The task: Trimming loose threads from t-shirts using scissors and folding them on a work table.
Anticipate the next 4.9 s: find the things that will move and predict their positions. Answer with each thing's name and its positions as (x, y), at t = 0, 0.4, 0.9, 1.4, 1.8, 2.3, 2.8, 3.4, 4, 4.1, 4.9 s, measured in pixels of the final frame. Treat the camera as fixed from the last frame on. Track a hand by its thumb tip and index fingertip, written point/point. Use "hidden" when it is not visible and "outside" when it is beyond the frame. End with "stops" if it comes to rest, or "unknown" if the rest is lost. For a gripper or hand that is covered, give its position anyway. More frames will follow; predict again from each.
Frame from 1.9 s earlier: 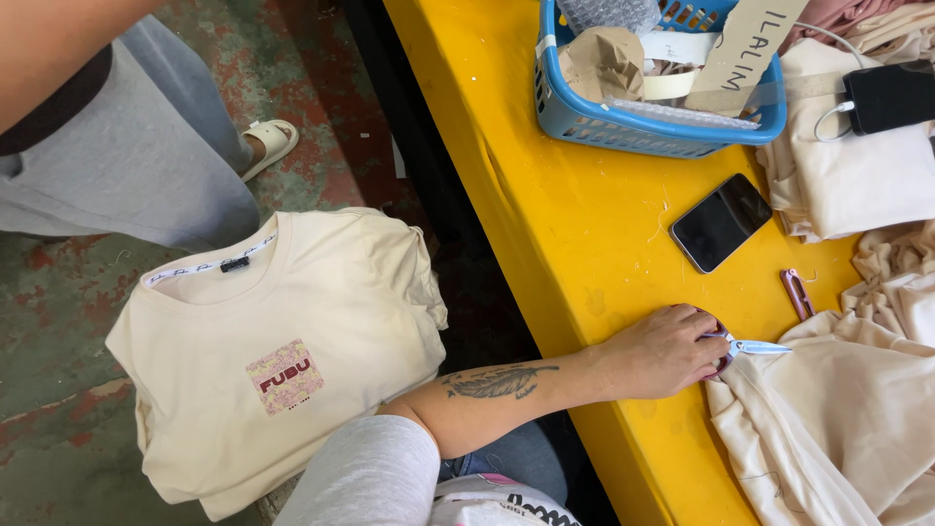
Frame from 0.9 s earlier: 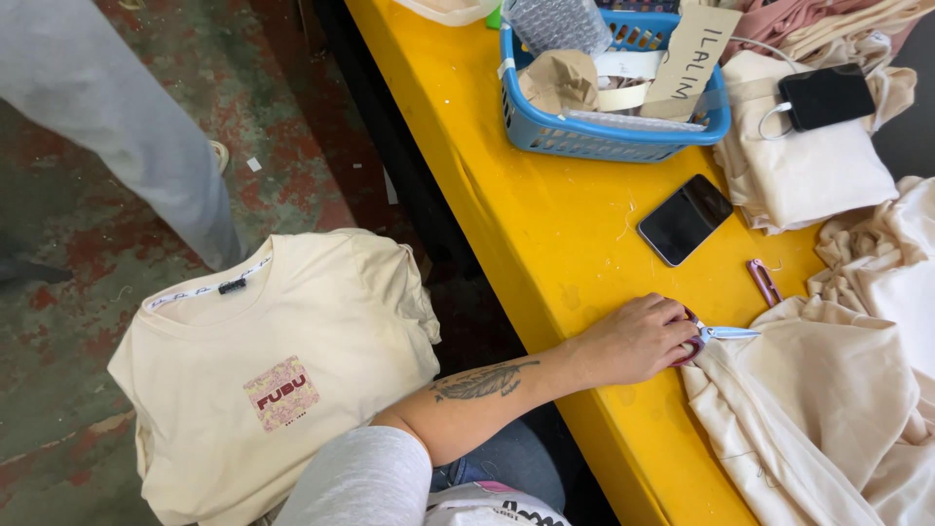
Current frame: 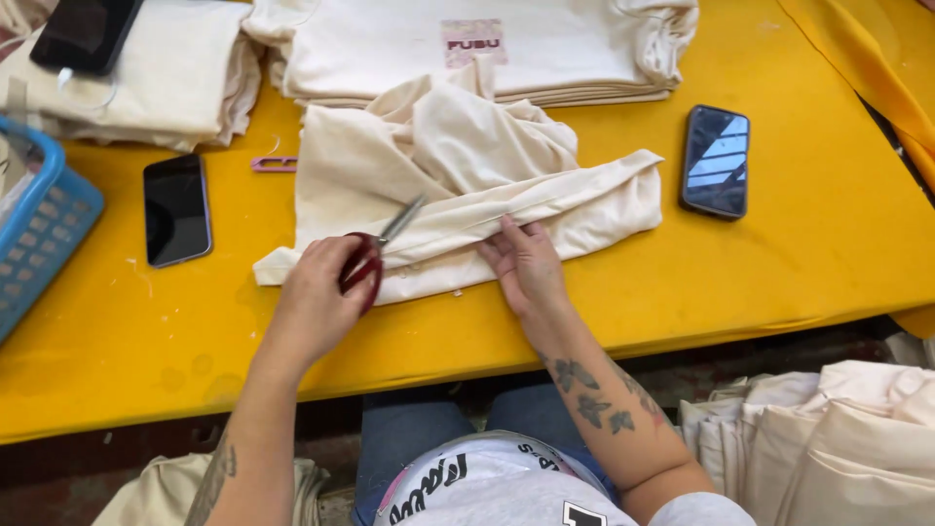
red-handled scissors: (378, 245) (443, 244) (451, 244) (454, 240) (462, 234) (460, 239) (473, 233) (482, 231) (480, 231) (483, 232) (497, 233)
crumpled cream t-shirt: (446, 190) (475, 183) stops
left hand: (367, 282)/(361, 246) (421, 273)/(431, 231) (429, 262)/(437, 230) (428, 257)/(436, 231) (437, 254)/(447, 221) (432, 259)/(443, 231) (444, 259)/(455, 227) (455, 259)/(465, 224) (453, 260)/(464, 223) (456, 260)/(467, 221) (468, 259)/(478, 227)
right hand: (503, 221)/(508, 211) (515, 219)/(525, 210) (523, 213)/(527, 209) (530, 212)/(534, 207) (530, 214)/(537, 207) (535, 210)/(545, 204) (538, 212)/(547, 205) (551, 208)/(560, 203) (568, 201)/(574, 198) (566, 203)/(573, 199) (579, 199)/(583, 196)

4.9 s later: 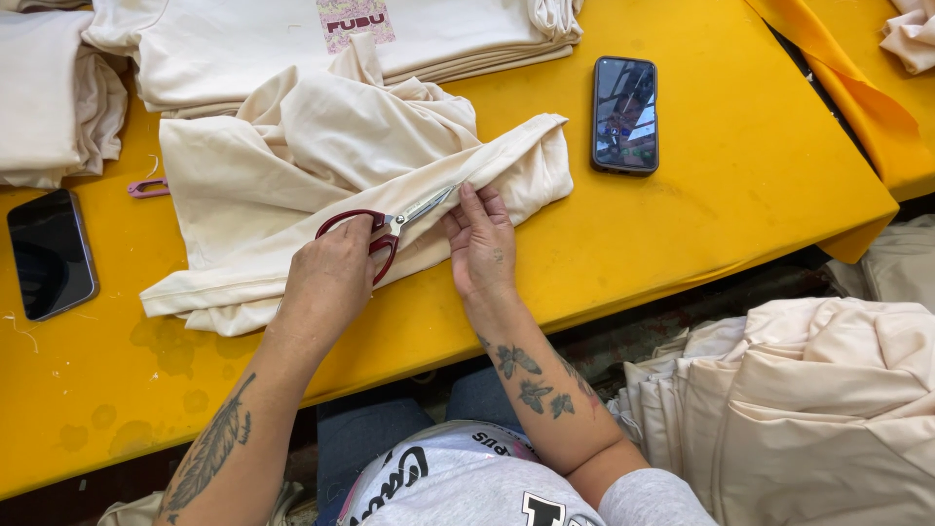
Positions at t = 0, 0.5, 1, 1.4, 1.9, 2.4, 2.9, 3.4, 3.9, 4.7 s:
red-handled scissors: (390, 226) (399, 221) (132, 286) (168, 321) (157, 311) stops
crumpled cream t-shirt: (355, 172) (355, 174) (373, 200) (337, 222) stops
cased smartphone with lit screen: (624, 114) (624, 114) (624, 114) (603, 109) (322, 197) outside outside outside outside outside
left hand: (362, 259)/(368, 223) (372, 254)/(377, 219) (156, 314)/(126, 299) (177, 344)/(156, 347) (200, 322)/(224, 270) outside outside outside outside outside
right hand: (465, 182)/(470, 178) (461, 185)/(470, 179) (559, 211)/(546, 202) (582, 147)/(642, 88) (392, 241)/(382, 175) (228, 337)/(183, 297) (248, 320)/(238, 307) (250, 326)/(239, 317) stops

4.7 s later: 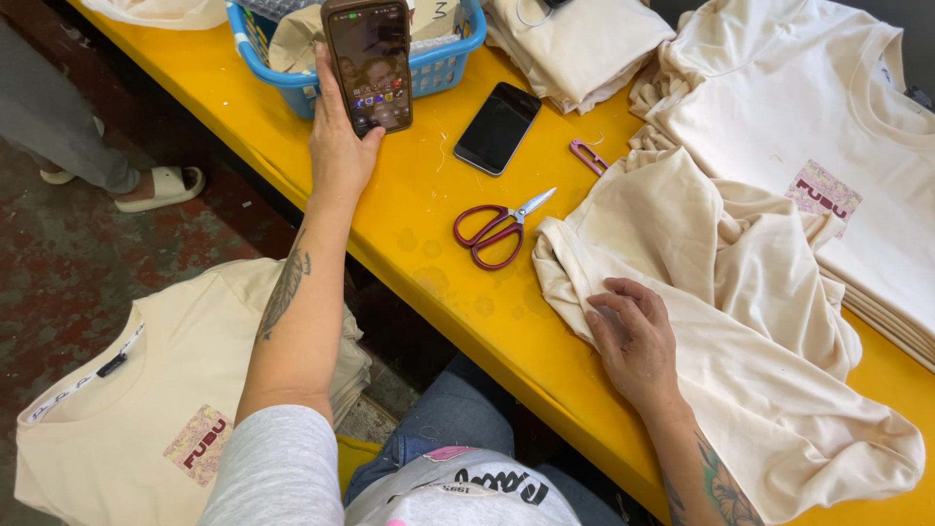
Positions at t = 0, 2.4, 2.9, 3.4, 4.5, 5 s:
red-handled scissors: (505, 221) (505, 221) (505, 221) (505, 221) (526, 203) (592, 255)
crumpled cream t-shirt: (716, 314) (716, 314) (716, 314) (716, 314) (729, 296) (751, 310)
cased smartphone with lit screen: (370, 67) (448, 110) stops
right hand: (594, 314)/(592, 302) outside (811, 349)/(808, 363) (695, 387)/(714, 380) (856, 407)/(825, 399) (717, 373)/(725, 348)

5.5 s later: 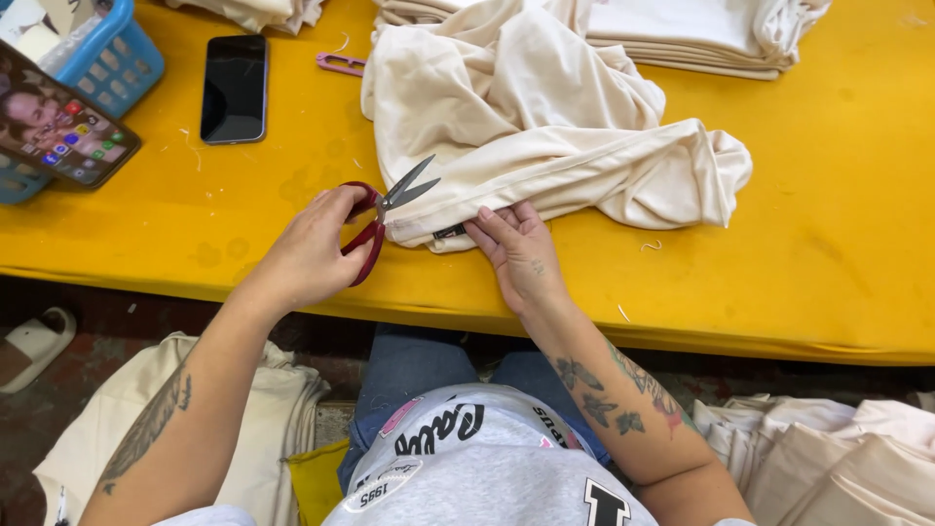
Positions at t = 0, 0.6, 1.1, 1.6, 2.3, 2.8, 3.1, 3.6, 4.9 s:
red-handled scissors: (380, 209) (398, 241) (368, 240) (373, 235) (376, 232) (392, 224) (408, 222) (406, 224) (433, 217)
crumpled cream t-shirt: (533, 131) (520, 129) (518, 130) (517, 128) (513, 126) (519, 126) (522, 123) stops
left hand: (371, 243)/(376, 204) (385, 275)/(400, 234) (341, 272)/(358, 220) (348, 265)/(366, 214) (345, 261)/(360, 226) (363, 257)/(380, 207) (377, 254)/(394, 209) (374, 253)/(387, 222) (402, 251)/(416, 206)
right hand: (482, 208)/(491, 190) (462, 220)/(472, 205) (437, 228)/(452, 207) (435, 229)/(445, 209) (452, 215)/(458, 202) (460, 218)/(476, 200) (462, 223)/(476, 204) (461, 218)/(475, 202) (492, 213)/(503, 195)

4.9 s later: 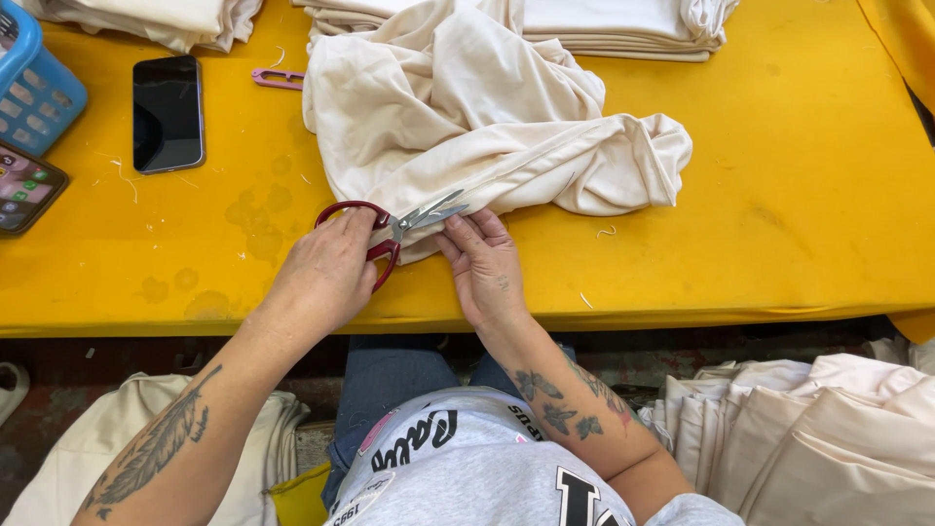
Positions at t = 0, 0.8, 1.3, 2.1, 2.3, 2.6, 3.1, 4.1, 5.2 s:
red-handled scissors: (392, 229) (396, 225) (384, 226) (397, 225) (395, 225) (401, 220) (407, 222) (392, 342) (137, 239)
crumpled cream t-shirt: (475, 124) (476, 123) (474, 125) (474, 128) (476, 128) (474, 126) (474, 127) (478, 172) (496, 151)
left hand: (365, 267)/(374, 219) (389, 257)/(388, 225) (356, 261)/(368, 216) (360, 258)/(379, 222) (357, 258)/(377, 226) (369, 257)/(384, 212) (372, 258)/(388, 219) (359, 349)/(374, 325) (177, 239)/(149, 218)
right hand: (451, 219)/(460, 200) (447, 218)/(457, 203) (467, 210)/(476, 197) (462, 213)/(474, 198) (480, 203)/(488, 188) (476, 207)/(487, 191) (470, 209)/(482, 195) (666, 259)/(658, 240) (796, 219)/(814, 192)

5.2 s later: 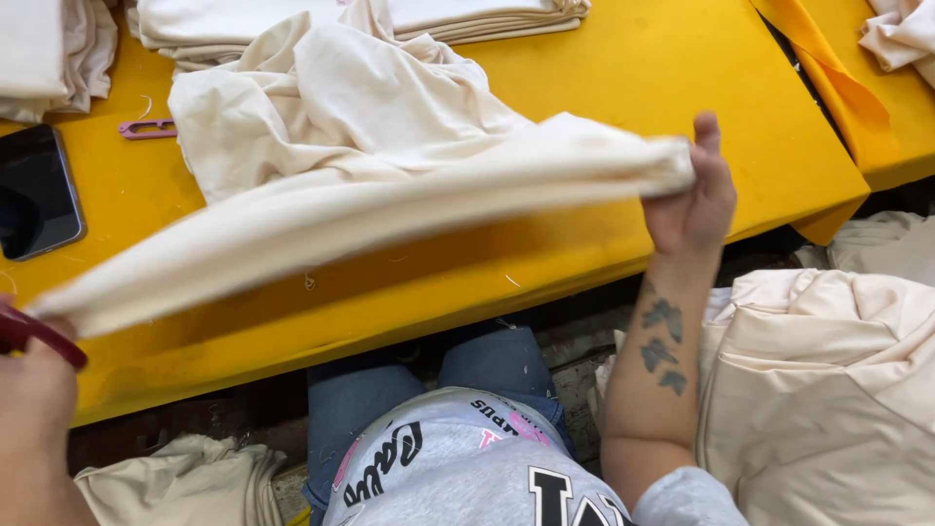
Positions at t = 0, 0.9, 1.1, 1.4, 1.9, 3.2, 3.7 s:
red-handled scissors: (26, 329) (80, 449) (63, 462) (62, 461) (63, 452) hidden (260, 258)
crumpled cream t-shirt: (380, 153) (376, 239) (388, 241) (366, 247) (365, 244) (401, 181) (355, 179)
left hand: (74, 318)/(37, 304) (92, 419)/(72, 433) (95, 423)/(72, 439) (95, 424)/(75, 441) (113, 414)/(85, 428) unknown
right hand: (673, 153)/(683, 125) (689, 253)/(689, 260) (683, 269)/(672, 269) (617, 292)/(623, 277) (607, 294)/(602, 290) (271, 272)/(298, 257) (313, 229)/(295, 247)

